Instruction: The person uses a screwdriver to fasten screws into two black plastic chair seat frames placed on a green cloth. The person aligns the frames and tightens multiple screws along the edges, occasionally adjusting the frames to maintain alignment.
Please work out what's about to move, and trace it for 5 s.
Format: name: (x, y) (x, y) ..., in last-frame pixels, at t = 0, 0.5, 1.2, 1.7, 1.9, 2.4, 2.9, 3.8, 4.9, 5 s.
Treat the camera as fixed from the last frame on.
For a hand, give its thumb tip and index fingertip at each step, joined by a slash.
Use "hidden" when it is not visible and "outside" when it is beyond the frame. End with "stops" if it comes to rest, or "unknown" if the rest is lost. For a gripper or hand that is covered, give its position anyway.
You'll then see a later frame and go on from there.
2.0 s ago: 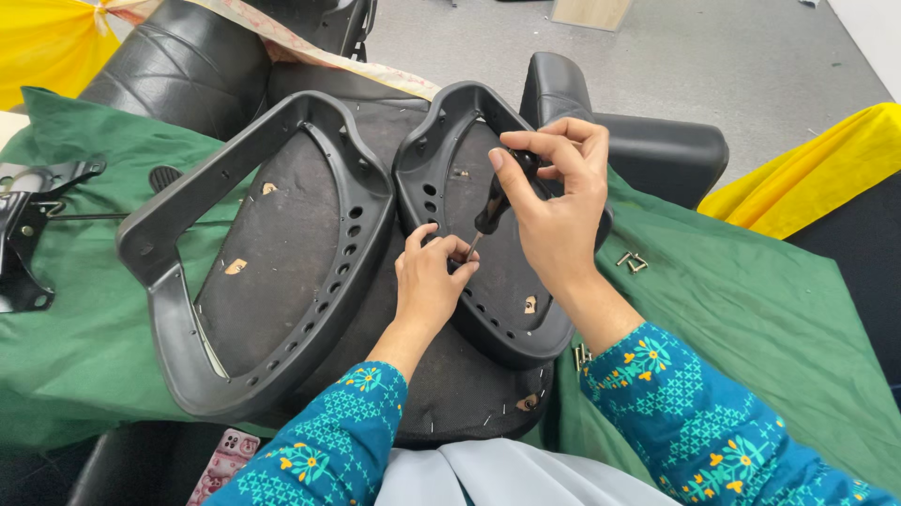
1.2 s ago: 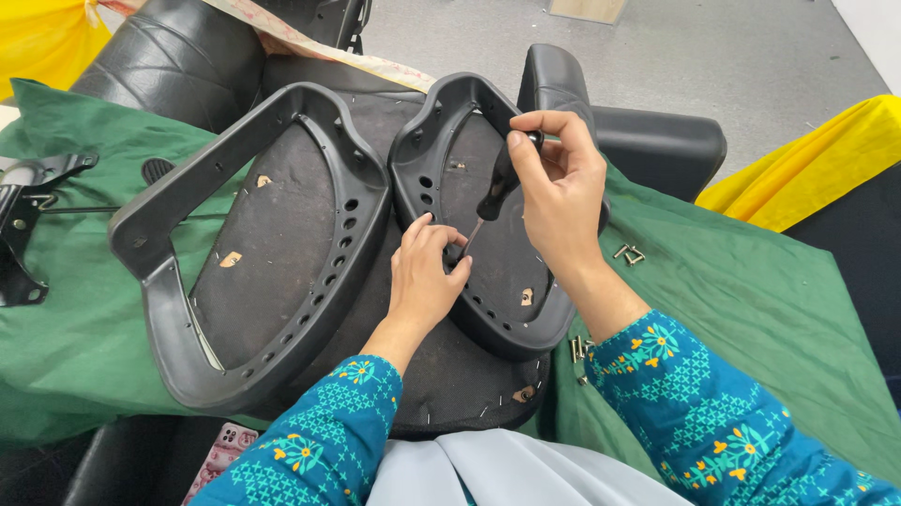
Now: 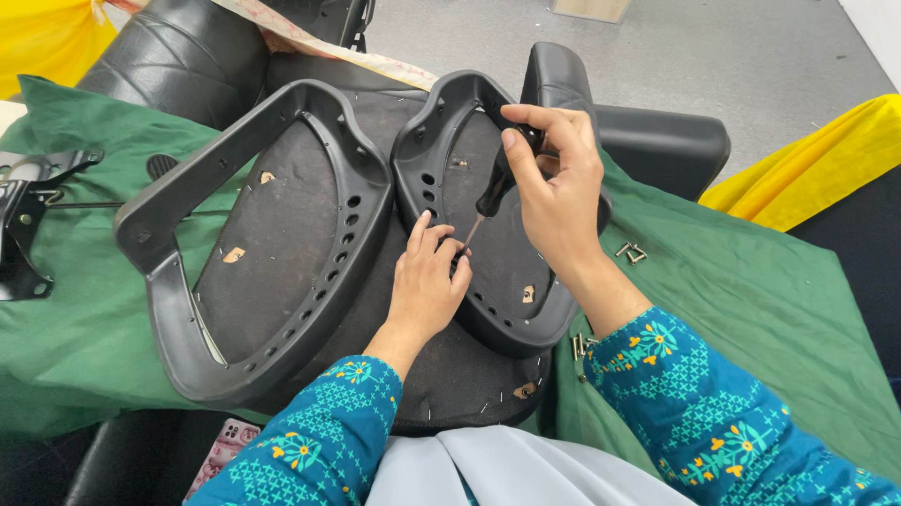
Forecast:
right hand: (510, 136)/(509, 117) (501, 139)/(506, 131) (523, 141)/(516, 114) (503, 135)/(512, 131) (530, 137)/(524, 116) (515, 143)/(511, 123) (505, 145)/(503, 129) (515, 152)/(512, 133) (496, 159)/(502, 133) (488, 164)/(505, 142)

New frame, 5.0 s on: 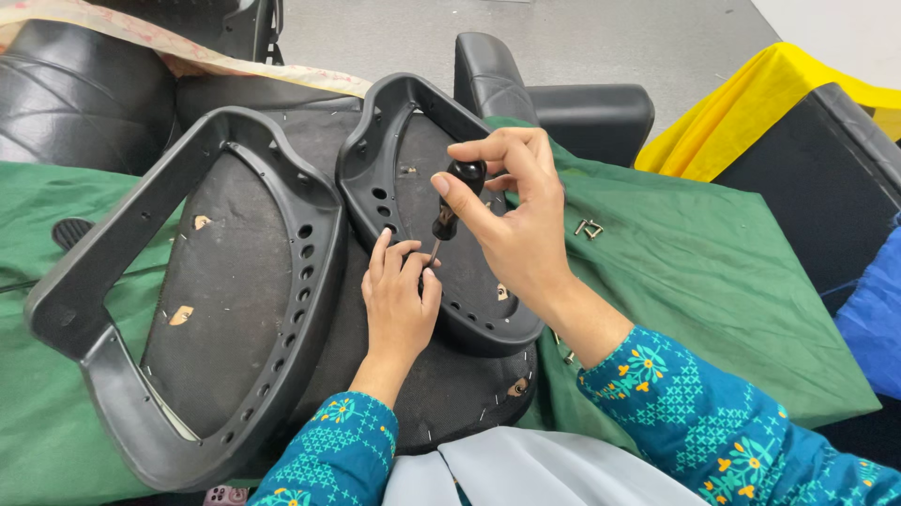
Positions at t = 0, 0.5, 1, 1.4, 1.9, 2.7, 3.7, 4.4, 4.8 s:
black-handled screwdriver: (449, 214) (455, 207) (455, 211) (461, 212) (460, 218) (468, 209) (460, 213) (451, 219) (453, 222)
right hand: (444, 182)/(457, 156) (456, 176)/(467, 146) (472, 167)/(463, 140) (477, 168)/(469, 145) (461, 173)/(465, 156) (483, 171)/(474, 139) (458, 177)/(466, 149) (447, 182)/(450, 158) (445, 188)/(453, 169)

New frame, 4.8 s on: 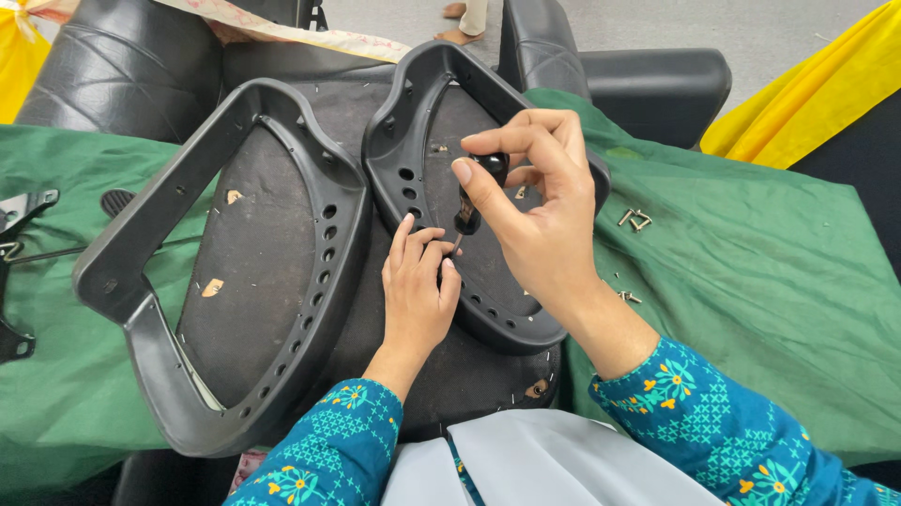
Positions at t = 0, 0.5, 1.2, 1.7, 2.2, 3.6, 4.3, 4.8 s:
left hand: (448, 265)/(450, 251) (449, 264)/(450, 250) (450, 263)/(450, 242) (448, 262)/(450, 246) (465, 266)/(447, 253) (447, 268)/(432, 240) (444, 265)/(390, 224) (444, 269)/(388, 224)
right hand: (463, 171)/(473, 151) (481, 163)/(486, 135) (471, 160)/(471, 140) (466, 165)/(468, 142) (457, 163)/(456, 132) (469, 169)/(465, 141) (458, 161)/(460, 128) (465, 158)/(467, 131)

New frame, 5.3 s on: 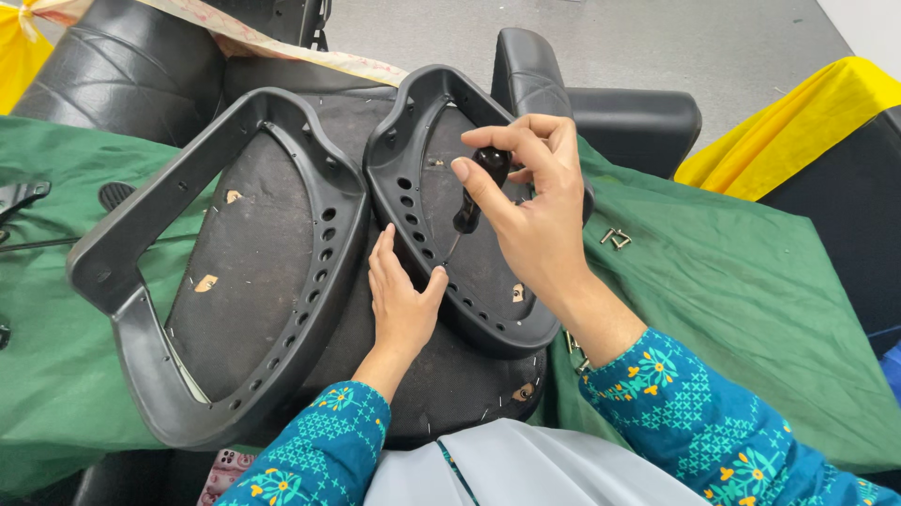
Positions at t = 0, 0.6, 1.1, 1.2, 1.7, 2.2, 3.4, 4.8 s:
right hand: (465, 166)/(473, 141) (460, 166)/(471, 150) (457, 187)/(474, 160) (455, 176)/(475, 160) (479, 168)/(487, 143) (485, 160)/(479, 141) (485, 168)/(471, 138) (456, 187)/(470, 159)

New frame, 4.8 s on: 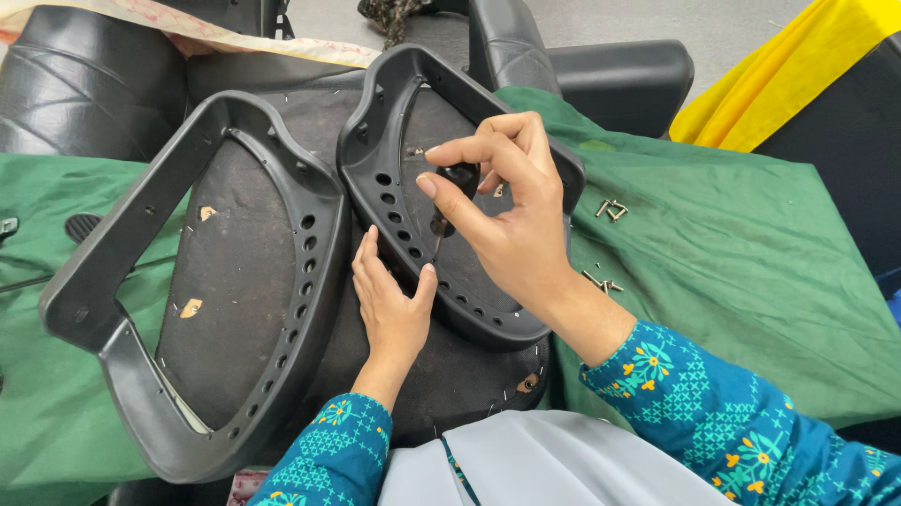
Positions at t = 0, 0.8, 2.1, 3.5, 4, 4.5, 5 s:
right hand: (429, 187)/(441, 156) (440, 167)/(433, 152) (455, 163)/(438, 133) (437, 179)/(451, 156) (452, 158)/(434, 138) (451, 156)/(440, 131) (452, 164)/(432, 144)

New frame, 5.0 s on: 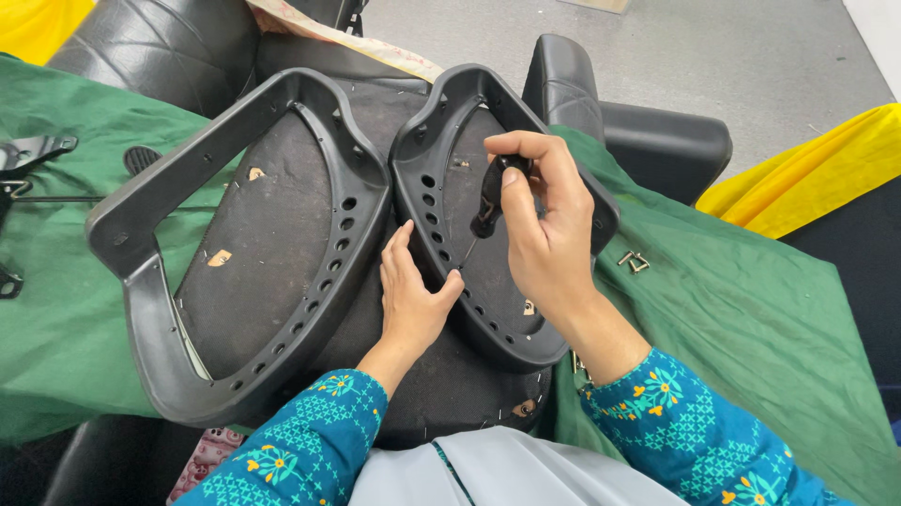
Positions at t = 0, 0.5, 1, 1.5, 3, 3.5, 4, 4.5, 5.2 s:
left hand: (457, 276)/(404, 221) (454, 275)/(402, 220) (457, 279)/(479, 256) (463, 264)/(476, 252) (466, 266)/(472, 262) stops
right hand: (509, 169)/(494, 147) (489, 177)/(501, 165) (494, 172)/(491, 155) (533, 163)/(524, 141) (533, 177)/(528, 150) (516, 166)/(519, 139) (508, 173)/(507, 152) (509, 177)/(513, 158) (526, 170)/(525, 145)

